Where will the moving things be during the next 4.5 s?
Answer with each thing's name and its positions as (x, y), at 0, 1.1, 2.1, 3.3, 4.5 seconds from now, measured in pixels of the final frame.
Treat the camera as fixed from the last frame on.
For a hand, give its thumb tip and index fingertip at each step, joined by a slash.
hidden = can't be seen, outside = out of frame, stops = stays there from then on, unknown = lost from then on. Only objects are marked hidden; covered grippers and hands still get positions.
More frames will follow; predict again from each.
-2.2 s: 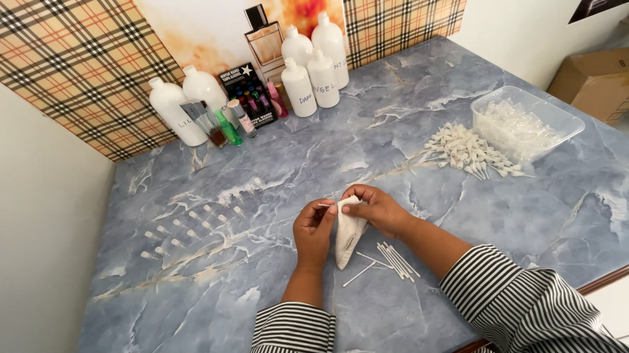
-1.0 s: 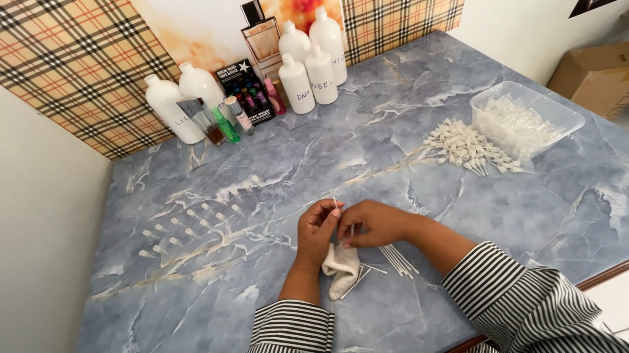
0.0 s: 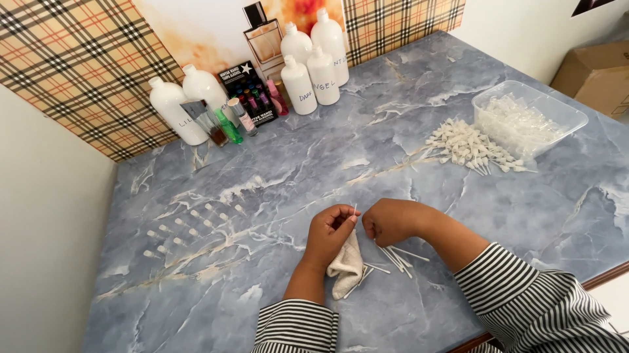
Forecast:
white vial cap with applicator stem: (355, 213) (339, 207) (323, 199) (331, 201) (328, 198)
left hand: (355, 216)/(359, 214) (341, 206)/(343, 200) (324, 198)/(326, 195) (333, 201)/(333, 196) (326, 199)/(331, 189)
right hand: (382, 243)/(374, 239) (363, 187)/(362, 181) (352, 200)/(350, 199) (349, 204)/(349, 204) (351, 199)/(352, 200)

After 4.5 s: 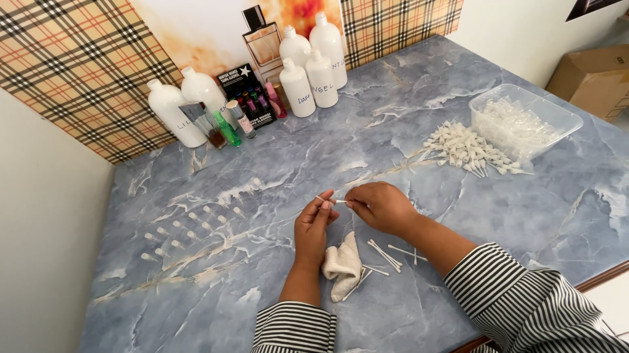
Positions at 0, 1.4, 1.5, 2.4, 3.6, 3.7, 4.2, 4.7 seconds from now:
white vial cap with applicator stem: (326, 201) (333, 204) (337, 204) (347, 190) hidden hidden hidden (338, 190)
cotton swab: (343, 202) (352, 226) stops
left hand: (325, 202)/(329, 192) (338, 204)/(338, 198) (341, 205)/(339, 197) (344, 210)/(327, 182) (345, 210)/(342, 201) (344, 209)/(342, 201) (345, 208)/(342, 199) (345, 203)/(341, 193)
right hand: (349, 202)/(350, 203) (346, 218)/(342, 204) (344, 213)/(342, 202) (351, 192)/(349, 184) (343, 200)/(342, 200) (342, 200)/(339, 198) (346, 199)/(344, 198) (352, 210)/(339, 187)

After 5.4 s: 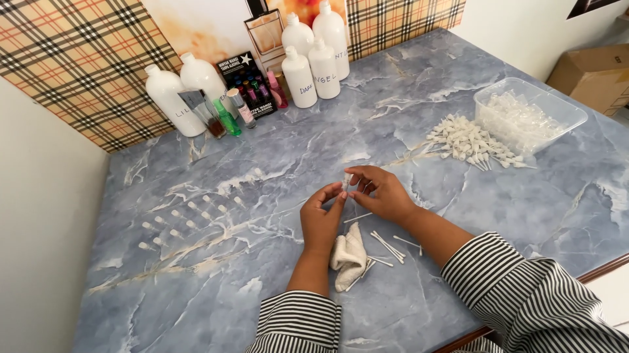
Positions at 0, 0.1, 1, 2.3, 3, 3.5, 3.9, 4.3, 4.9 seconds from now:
white vial cap with applicator stem: (348, 176) (350, 179) (348, 182) (352, 179) (345, 176) (352, 180) (346, 182) (342, 183) (277, 184)
small clear sample vial: (346, 185) (345, 187) (349, 189) (344, 189) (346, 185) (345, 188) (345, 190) (342, 189) (279, 193)
left hand: (346, 195)/(342, 185) (347, 195)/(339, 185) (351, 198)/(347, 189) (350, 197)/(338, 186) (349, 195)/(345, 186) (347, 195)/(341, 184) (350, 196)/(343, 185) (347, 192)/(341, 183) (285, 200)/(277, 186)
right hand: (350, 195)/(347, 171) (352, 188)/(349, 173) (352, 187)/(349, 175) (350, 185)/(347, 173) (349, 190)/(348, 170) (350, 186)/(346, 173) (348, 190)/(349, 175) (345, 190)/(344, 180) (285, 189)/(284, 183)

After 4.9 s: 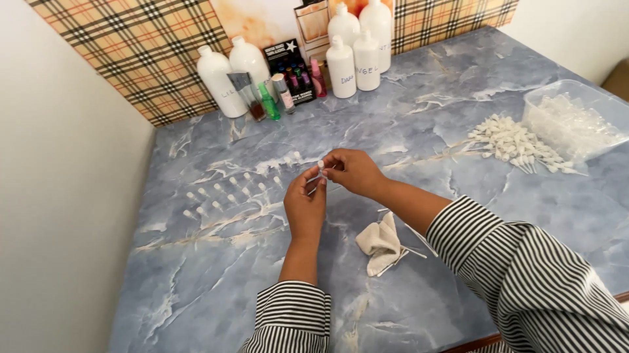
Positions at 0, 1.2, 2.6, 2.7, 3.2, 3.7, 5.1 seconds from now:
white vial cap with applicator stem: (320, 165) (290, 171) stops
small clear sample vial: (321, 174) (292, 178) stops
left hand: (324, 182)/(317, 168) (304, 195)/(290, 177) (304, 198)/(289, 184) (300, 198)/(287, 185) (326, 201)/(329, 194) (390, 228)/(397, 215) (387, 217)/(394, 211)
right hand: (324, 172)/(323, 166) (298, 179)/(295, 175) (299, 182)/(296, 173) (300, 182)/(297, 172) (348, 190)/(346, 179) (419, 199)/(415, 196) (418, 203)/(415, 201)

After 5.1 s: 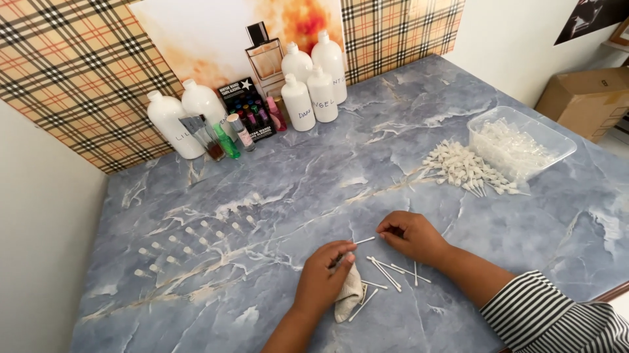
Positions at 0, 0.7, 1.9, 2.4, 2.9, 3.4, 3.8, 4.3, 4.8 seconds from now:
left hand: (351, 256)/(357, 248) (453, 154)/(459, 147) (505, 139)/(501, 144) (498, 139)/(505, 138) (499, 137)/(504, 133) (500, 137)/(506, 132) (503, 136)/(508, 130) (501, 141)/(504, 134) (510, 132)/(511, 124)
right hand: (382, 234)/(379, 233) (488, 139)/(488, 131) (505, 145)/(507, 135) (507, 139)/(509, 128) (510, 135)/(512, 125) (512, 132)/(516, 123) (514, 132)/(517, 123) (512, 134)/(514, 128) (516, 126)/(518, 118)

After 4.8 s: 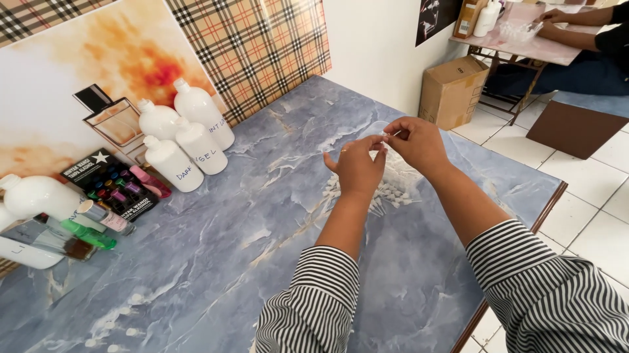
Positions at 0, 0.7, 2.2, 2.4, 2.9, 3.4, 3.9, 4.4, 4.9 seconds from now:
small clear sample vial: (383, 139) (321, 203) (254, 277) (254, 277) (254, 278) (254, 278) (253, 278) (247, 277) (245, 277)
left hand: (383, 150)/(382, 141) (322, 214)/(319, 199) (260, 292)/(256, 277) (261, 293)/(256, 278) (262, 293)/(256, 278) (261, 293)/(256, 278) (261, 293)/(256, 278) (248, 286)/(241, 274) (241, 287)/(234, 275)
right hand: (387, 141)/(386, 133) (325, 203)/(320, 195) (259, 278)/(256, 271) (260, 278)/(256, 271) (259, 278)/(256, 272) (259, 279)/(257, 271) (259, 277)/(255, 271) (251, 277)/(246, 268) (257, 275)/(252, 267)

